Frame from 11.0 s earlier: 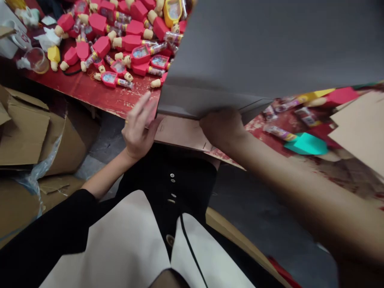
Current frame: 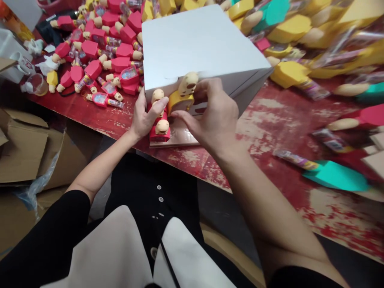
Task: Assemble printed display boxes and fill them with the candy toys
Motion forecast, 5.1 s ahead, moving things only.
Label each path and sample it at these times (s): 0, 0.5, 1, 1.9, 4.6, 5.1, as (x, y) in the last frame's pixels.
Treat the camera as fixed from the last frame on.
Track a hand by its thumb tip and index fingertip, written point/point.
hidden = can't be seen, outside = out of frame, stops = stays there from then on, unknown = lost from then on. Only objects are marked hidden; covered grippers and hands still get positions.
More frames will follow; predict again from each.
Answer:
printed display box: (195, 72) (191, 71) (187, 69) (175, 69) stops
yellow candy toy: hidden hidden hidden (196, 114) hidden (158, 107)
yellow candy toy: hidden hidden hidden hidden (173, 116) (156, 123)
stack of flat cardboard sheets: (377, 156) (377, 156) (377, 156) (377, 156) (377, 156) outside
right hand: (174, 115)/(185, 94) (185, 113)/(185, 96) (216, 102)/(218, 82) (191, 119)/(192, 109) unknown

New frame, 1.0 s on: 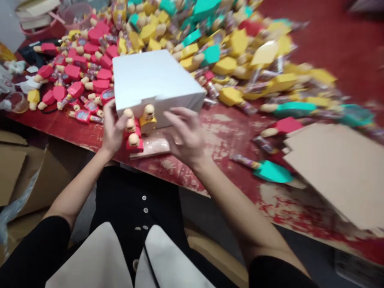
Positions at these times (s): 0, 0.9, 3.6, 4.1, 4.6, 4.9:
printed display box: (155, 96) (145, 96) stops
red candy toy: (128, 116) hidden hidden hidden hidden (111, 118)
red candy toy: (131, 127) hidden hidden hidden hidden (113, 128)
yellow candy toy: hidden (169, 129) hidden (138, 123) stops
yellow candy toy: hidden hidden (150, 131) (137, 137) stops
stack of flat cardboard sheets: (339, 172) (339, 172) (339, 172) (329, 161) (323, 155) (323, 155)
left hand: (120, 115)/(113, 88) (153, 134)/(164, 109) (153, 138)/(156, 111) (143, 123)/(146, 105) (138, 125)/(144, 101) (202, 138)/(202, 138)
right hand: (181, 120)/(181, 105) (164, 134)/(165, 126) unknown

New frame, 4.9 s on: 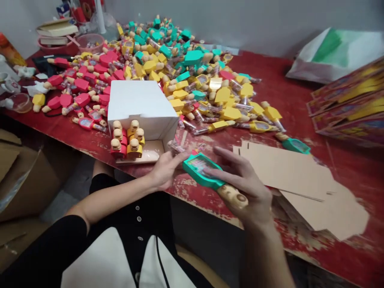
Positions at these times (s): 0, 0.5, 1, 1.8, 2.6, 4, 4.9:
green candy toy: (204, 171) (160, 139) (150, 129) (152, 131) (152, 131) hidden hidden
left hand: (193, 150)/(192, 152) (154, 153)/(155, 126) (144, 149)/(142, 135) (149, 144)/(158, 122) (149, 142)/(160, 118) (150, 139)/(162, 122) (156, 133)/(160, 120)
right hand: (209, 183)/(210, 168) (166, 148)/(168, 141) (156, 137)/(152, 128) unknown

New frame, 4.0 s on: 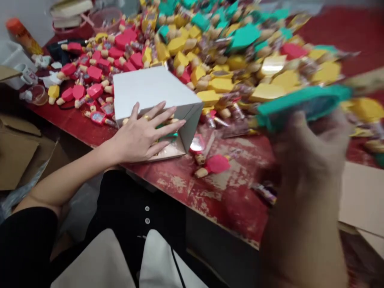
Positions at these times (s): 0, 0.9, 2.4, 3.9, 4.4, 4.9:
green candy toy: (303, 106) hidden (154, 133) stops
yellow candy toy: hidden hidden (174, 90) (174, 113) (170, 113) (171, 105)
left hand: (166, 146)/(183, 125) (174, 141)/(180, 121) (152, 154)/(160, 122) (157, 146)/(167, 123) (162, 148)/(167, 123) (161, 146)/(169, 122)

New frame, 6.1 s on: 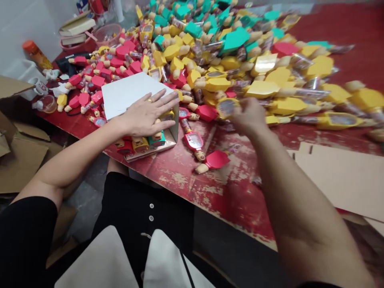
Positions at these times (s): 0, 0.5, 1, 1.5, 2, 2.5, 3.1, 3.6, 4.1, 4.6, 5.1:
printed display box: (139, 110) (139, 110) (139, 110) (139, 110) (139, 110) (139, 110) (152, 75) (158, 138) (160, 125) (160, 121) (149, 125)
yellow candy toy: (191, 111) (183, 126) (177, 118) (175, 116) (172, 114) (168, 111) (168, 111) hidden hidden hidden hidden
yellow candy toy: hidden hidden hidden hidden (185, 122) (174, 132) (174, 132) hidden hidden hidden hidden
left hand: (177, 125)/(185, 99) (171, 142)/(183, 103) (173, 134)/(186, 116) (175, 131)/(184, 103) (176, 131)/(184, 105) (159, 121)/(161, 88) (144, 135)/(120, 101) (143, 161)/(141, 157) (138, 159)/(147, 155) (135, 158)/(144, 154) (134, 159)/(141, 151)

